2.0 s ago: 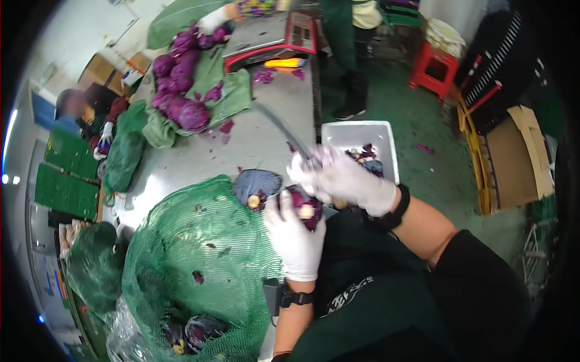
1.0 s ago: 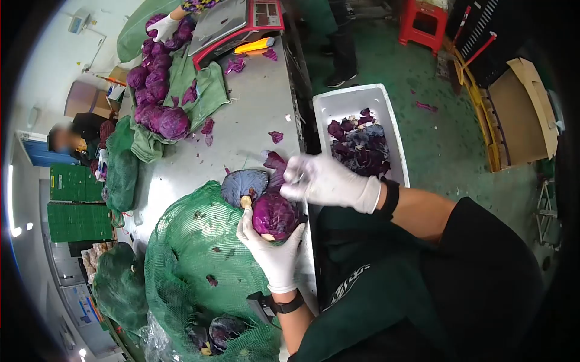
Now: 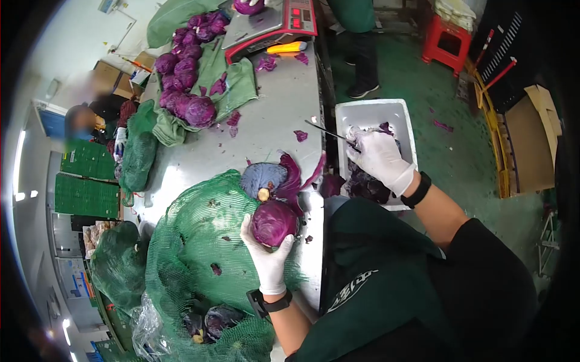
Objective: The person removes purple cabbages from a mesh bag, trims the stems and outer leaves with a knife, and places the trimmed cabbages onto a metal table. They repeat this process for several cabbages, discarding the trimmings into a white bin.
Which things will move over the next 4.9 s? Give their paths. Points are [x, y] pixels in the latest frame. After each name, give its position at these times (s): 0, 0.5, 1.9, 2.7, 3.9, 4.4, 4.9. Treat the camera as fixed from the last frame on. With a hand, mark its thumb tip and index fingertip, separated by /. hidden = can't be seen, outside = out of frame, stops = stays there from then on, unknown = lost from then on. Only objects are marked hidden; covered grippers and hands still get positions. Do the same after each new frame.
curved knife: [337, 137] hidden [297, 180] hidden hidden hidden hidden
purple cabbage: [274, 223] [264, 224] [288, 207] [295, 210] [301, 215] [306, 216] [312, 217]
left hand: [295, 236]/[250, 214] [257, 235]/[247, 215] [311, 215]/[263, 194] [319, 216]/[273, 200] [322, 222]/[280, 203] unknown
right hand: [346, 154]/[347, 144] [309, 185]/[310, 184] [310, 194]/[294, 177] [335, 127]/[320, 113] [311, 217]/[302, 194] unknown

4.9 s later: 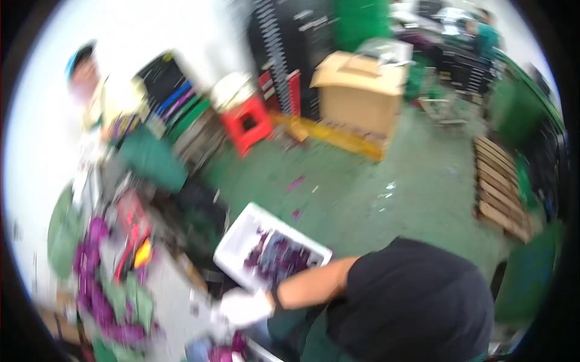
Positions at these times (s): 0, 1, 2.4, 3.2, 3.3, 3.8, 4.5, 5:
curved knife: hidden [218, 332] hidden [190, 340] [192, 339] [191, 340] [199, 337] [224, 341]
purple cabbage: [227, 353] [230, 354] outside outside outside [210, 360] outside [226, 348]
left hand: [230, 352]/[223, 349] [249, 352]/[213, 356] outside outside outside outside outside [242, 343]/[207, 352]
right hand: [231, 315]/[222, 312] [223, 340]/[220, 328] [215, 307]/[220, 306] [204, 354]/[201, 353] [205, 351]/[203, 352] [198, 351]/[203, 350] [214, 344]/[209, 342] [241, 332]/[212, 328]

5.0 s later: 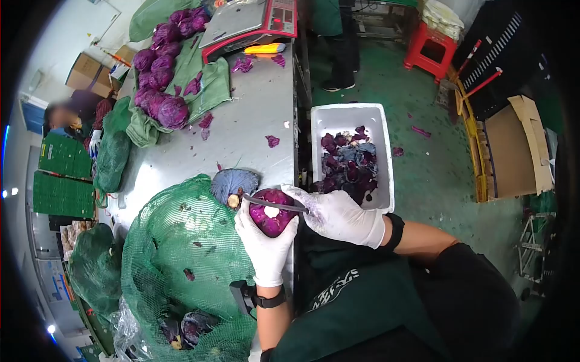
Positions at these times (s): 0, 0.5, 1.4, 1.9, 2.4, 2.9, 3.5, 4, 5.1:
curved knife: [281, 206] [273, 198] [273, 185] [318, 142] [276, 200] [270, 200] [253, 214] [258, 229] [252, 213]
purple cabbage: [272, 213] [274, 207] [271, 224] [262, 233] [278, 226] [267, 231] [266, 231] [276, 237] [275, 240]
left hand: [293, 221]/[247, 199] [296, 213]/[253, 195] [288, 237]/[249, 206] [288, 243]/[239, 218] [299, 239]/[254, 211] [289, 243]/[241, 219] [288, 241]/[241, 209] [298, 254]/[252, 213] [299, 261]/[250, 215]
right hand: [307, 213]/[287, 183] [298, 204]/[277, 176] [274, 211]/[286, 207] [326, 158]/[329, 147] [289, 219]/[279, 194] [277, 217]/[279, 208] [272, 208]/[268, 199] [277, 233]/[266, 214] [270, 219]/[267, 209]

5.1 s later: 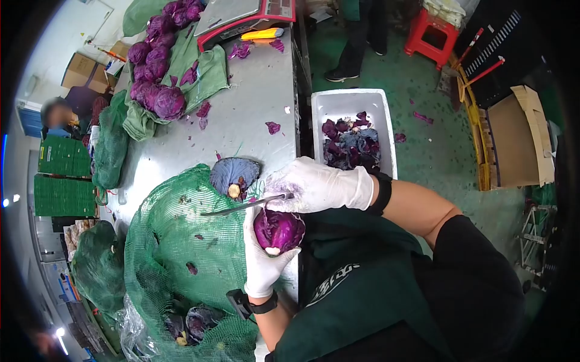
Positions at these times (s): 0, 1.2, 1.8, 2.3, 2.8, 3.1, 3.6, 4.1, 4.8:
curved knife: [254, 204] [203, 206] [236, 250] [202, 287] [198, 260] [227, 241] [234, 251] [236, 240] [240, 223]
purple cabbage: [203, 322] [203, 322] [204, 321] [204, 321] [189, 306] [224, 276] [222, 271] [218, 277] [239, 247]
right hand: [272, 209]/[269, 198] [232, 229]/[225, 227] [246, 260]/[227, 251] [210, 297]/[210, 288] [212, 296]/[204, 268] [250, 260]/[230, 240] [252, 254]/[242, 247] [242, 240]/[233, 239] [267, 225]/[237, 204]

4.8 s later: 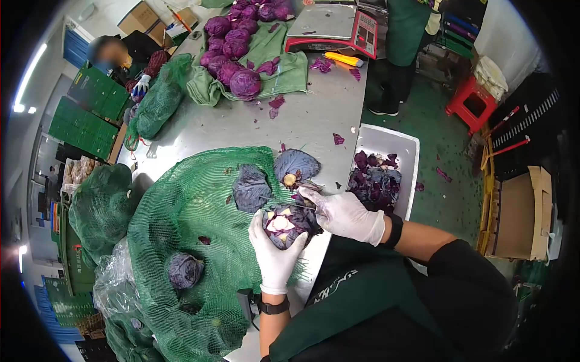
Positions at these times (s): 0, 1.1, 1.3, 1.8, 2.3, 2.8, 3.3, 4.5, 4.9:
curved knife: [297, 205] hidden hidden hidden [305, 215] hidden hidden hidden [312, 199]
purple cabbage: [288, 226] [292, 233] [295, 231] [290, 236] [299, 230] [294, 227] [296, 232] [302, 233] [311, 228]
blue-gray cabbage leaf with stem: [296, 167] [296, 167] [296, 167] [296, 167] [296, 167] [296, 167] [296, 167] [297, 126] [304, 118]
cabbage stem piece: hidden [320, 147] [320, 147] [320, 147] [320, 147] [320, 147] [320, 147] [319, 123] [339, 109]
cupped purple cabbage leaf: hidden hidden [303, 207] [314, 164] [315, 168] [315, 168] [339, 136] [346, 118] [372, 137]
large purple cabbage leaf: hidden hidden hidden hidden hidden hidden [294, 190] [299, 155] [309, 143]
left hand: [302, 236]/[261, 212] [304, 250]/[266, 217] [313, 240]/[271, 214] [300, 254]/[258, 223] [313, 242]/[268, 212] [314, 240]/[264, 217] [308, 256]/[265, 215] [321, 254]/[274, 219] [330, 250]/[285, 214]
right hand: [319, 214]/[301, 189] [296, 234]/[287, 205] [302, 217]/[296, 202] [317, 193]/[297, 180] [327, 219]/[299, 198] [318, 216]/[290, 197] [328, 178]/[301, 159] [325, 144]/[314, 130] [317, 221]/[312, 199]

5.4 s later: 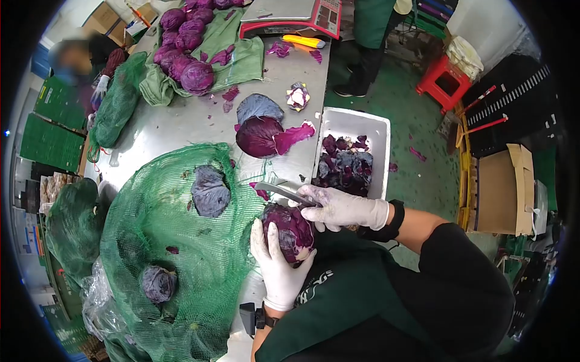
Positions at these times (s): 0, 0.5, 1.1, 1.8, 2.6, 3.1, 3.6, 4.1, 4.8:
curved knife: [290, 195] [303, 187] [258, 190] [287, 148] [273, 194] [264, 222] [248, 210] [247, 223] [245, 240]
purple cabbage: [288, 233] [291, 230] [271, 214] [263, 228] [254, 246] [256, 247] [252, 252] [248, 265] [253, 268]
purple cabbage leaf: hidden hidden [236, 184] [244, 196] stops
left hand: [308, 252]/[271, 222] [304, 249]/[272, 217] [281, 237]/[246, 195] [275, 251]/[238, 211] [269, 267]/[229, 233] [275, 262]/[225, 239] [271, 272]/[221, 237] [269, 280]/[223, 257] [276, 278]/[229, 259]
right hand: [304, 213]/[295, 204] [315, 219]/[307, 208] [276, 210]/[261, 185] [295, 169]/[295, 159] [293, 166]/[296, 156] [280, 245]/[266, 226] [259, 227]/[260, 209] [271, 189]/[278, 190] [269, 254]/[254, 236]

